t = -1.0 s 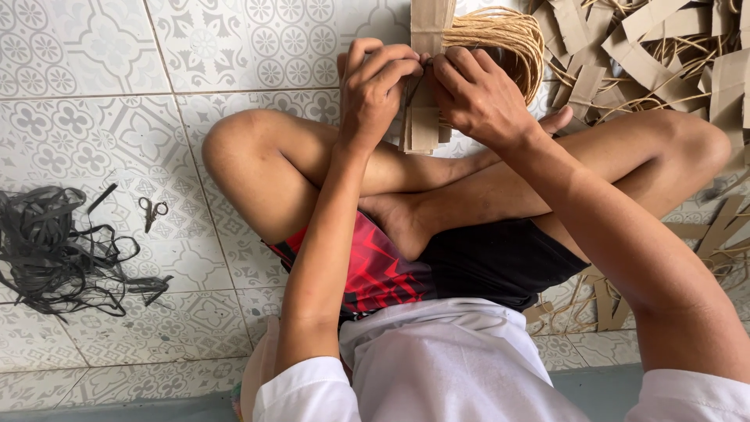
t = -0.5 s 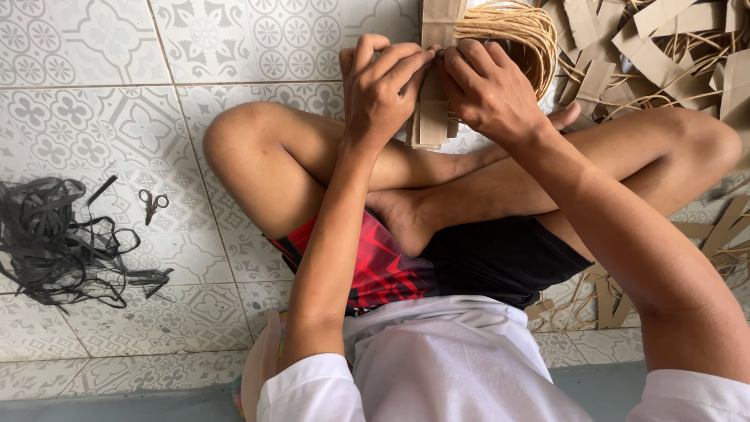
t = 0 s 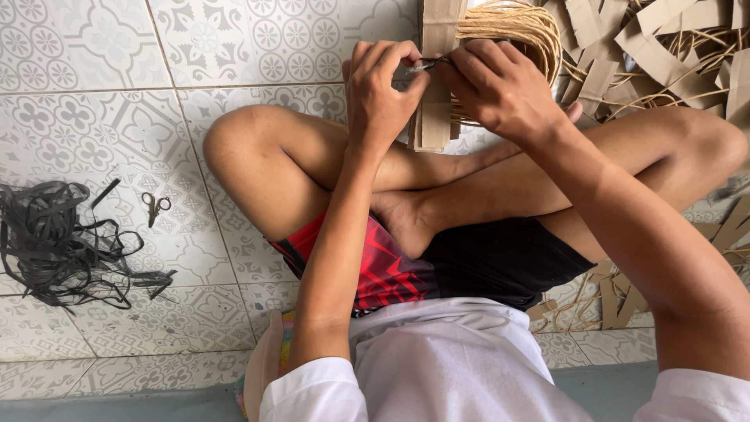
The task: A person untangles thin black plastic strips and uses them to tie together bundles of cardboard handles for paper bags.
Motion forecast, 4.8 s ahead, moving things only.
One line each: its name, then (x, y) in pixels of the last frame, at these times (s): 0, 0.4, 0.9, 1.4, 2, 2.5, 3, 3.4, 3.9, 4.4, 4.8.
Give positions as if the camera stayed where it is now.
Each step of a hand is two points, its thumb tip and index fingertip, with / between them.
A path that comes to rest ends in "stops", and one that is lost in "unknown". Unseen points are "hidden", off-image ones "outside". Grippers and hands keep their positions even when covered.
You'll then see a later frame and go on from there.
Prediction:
bundle of cardboard handles with twine loops: (471, 62) (470, 62) (469, 62) (468, 62) (468, 63) (469, 65) (462, 66) (475, 65) (472, 42) (236, 113) (77, 276)
thin black plastic strip: (431, 62) (434, 64) (432, 67) (434, 67) (431, 73) (421, 74) (423, 83) (427, 83) (431, 74) (288, 111) (164, 239)
left hand: (416, 70)/(416, 60) (404, 72)/(405, 65) (407, 73)/(404, 66) (411, 80)/(405, 53) (405, 81)/(402, 79) (404, 71)/(389, 58) (446, 69)/(404, 58) (449, 25)/outside (426, 35)/(399, 11) (231, 144)/(228, 118) (146, 287)/(157, 259)
right hand: (456, 75)/(441, 61) (474, 73)/(459, 65) (468, 73)/(467, 69) (469, 75)/(465, 71) (465, 84)/(461, 77) (525, 124)/(539, 92) (436, 123)/(445, 116) (447, 132)/(450, 118) (472, 119)/(486, 98) (322, 92)/(330, 65) (151, 217)/(165, 185)

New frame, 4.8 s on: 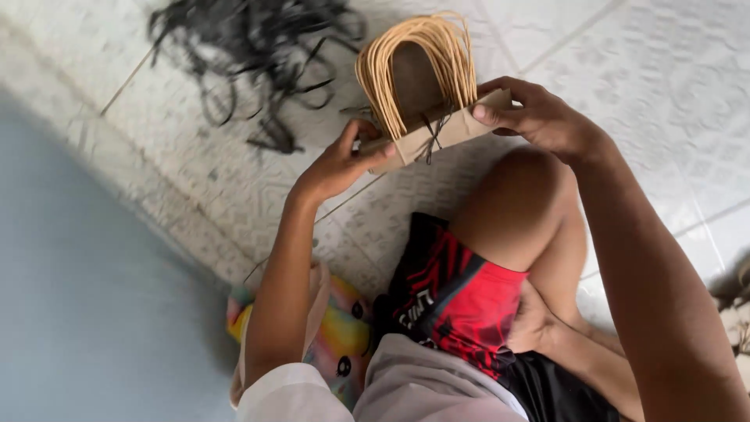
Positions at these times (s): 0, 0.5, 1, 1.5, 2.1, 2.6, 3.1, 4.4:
bundle of cardboard handles with twine loops: (424, 100) (236, 146) (231, 144) (184, 302) hidden hidden hidden hidden
thin black plastic strip: (434, 134) (267, 167) (265, 163) hidden hidden hidden hidden hidden
single cardboard handle with twine loop: hidden hidden hidden hidden outside outside (719, 226) (677, 185)
single cardboard handle with twine loop: hidden hidden hidden hidden (716, 230) (716, 230) (692, 238) (687, 197)
left hand: (388, 150)/(377, 139) (248, 194)/(245, 189) (249, 191)/(247, 184) (260, 232)/(244, 211) outside outside outside outside
right hand: (478, 114)/(475, 104) (273, 140)/(290, 127) (274, 137)/(283, 113) (466, 178)/(462, 155) outside outside outside outside

